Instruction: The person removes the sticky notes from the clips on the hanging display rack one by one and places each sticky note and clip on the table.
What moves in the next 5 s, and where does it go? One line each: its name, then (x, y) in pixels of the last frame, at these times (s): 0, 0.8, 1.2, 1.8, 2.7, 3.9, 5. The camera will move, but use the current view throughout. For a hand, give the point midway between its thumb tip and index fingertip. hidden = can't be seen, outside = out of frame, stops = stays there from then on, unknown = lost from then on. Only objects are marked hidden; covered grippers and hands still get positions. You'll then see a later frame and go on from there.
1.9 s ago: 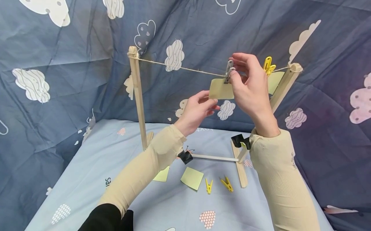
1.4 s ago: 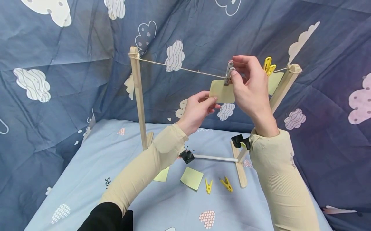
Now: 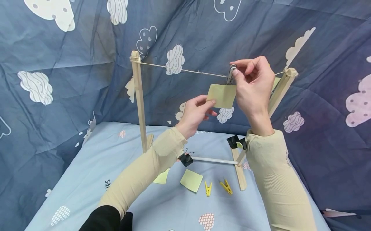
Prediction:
yellow sticky note: (221, 96) (219, 98) (220, 98) (218, 97) (212, 102) (188, 113) (167, 133)
gray clothespin: (231, 74) (233, 70) (234, 68) (239, 66) (250, 74) (262, 100) (262, 120)
left hand: (222, 100) (219, 102) (219, 102) (219, 102) (214, 106) (191, 116) (171, 138)
right hand: (246, 71) (249, 66) (251, 65) (259, 64) (271, 76) (281, 99) (280, 119)

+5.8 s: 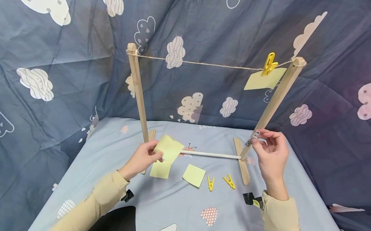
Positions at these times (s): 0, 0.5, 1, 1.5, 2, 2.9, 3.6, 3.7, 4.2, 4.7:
yellow sticky note: (169, 149) (166, 163) (165, 178) (164, 189) (162, 194) (164, 198) stops
gray clothespin: (253, 138) (241, 155) (231, 172) (225, 186) (223, 195) (220, 204) stops
left hand: (170, 152) (168, 164) (166, 178) (165, 186) (166, 188) (167, 193) (166, 192) (166, 192) (165, 190) (172, 170)
right hand: (265, 138) (250, 153) (238, 168) (231, 180) (227, 187) (225, 196) (225, 195) (225, 195) (231, 191) (252, 162)

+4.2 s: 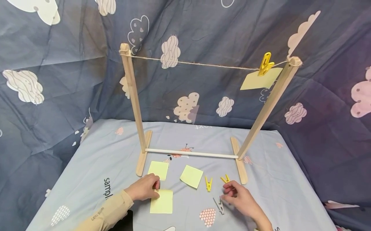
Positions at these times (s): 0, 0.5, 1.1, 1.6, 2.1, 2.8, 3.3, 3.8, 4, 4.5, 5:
yellow sticky note: (260, 79) (260, 79) (260, 79) (260, 79) (260, 79) (260, 79) (254, 85) (255, 86) (255, 87) (253, 89) (251, 90)
left hand: (162, 193) (169, 172) (183, 130) (205, 105) (223, 91) (242, 89) (249, 91) (249, 92) (248, 92) (247, 94) (242, 95)
right hand: (228, 192) (250, 162) (290, 113) (295, 66) (276, 58) (275, 57) (273, 59) (274, 59) (273, 60) (276, 57) (280, 51)

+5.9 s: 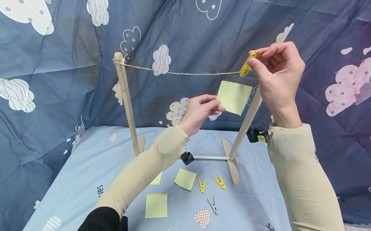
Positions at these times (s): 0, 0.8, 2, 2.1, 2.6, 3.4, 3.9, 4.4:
yellow sticky note: (234, 98) (234, 107) (205, 123) (203, 124) (196, 133) (189, 146) (188, 159) (186, 176)
yellow clothespin: (248, 65) (256, 68) (260, 95) (260, 97) (259, 109) (253, 130) (247, 145) (238, 158)
left hand: (227, 100) (223, 106) (198, 117) (196, 119) (189, 126) (187, 140) (187, 152) (187, 168)
right hand: (263, 57) (275, 61) (277, 91) (277, 94) (272, 106) (266, 126) (258, 141) (249, 154)

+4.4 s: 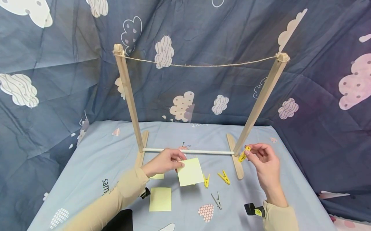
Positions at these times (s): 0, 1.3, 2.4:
yellow sticky note: (190, 172) (190, 198) (189, 204)
yellow clothespin: (244, 154) (235, 183) (230, 202)
left hand: (191, 164) (194, 189) (192, 196)
right hand: (255, 150) (241, 173) (233, 191)

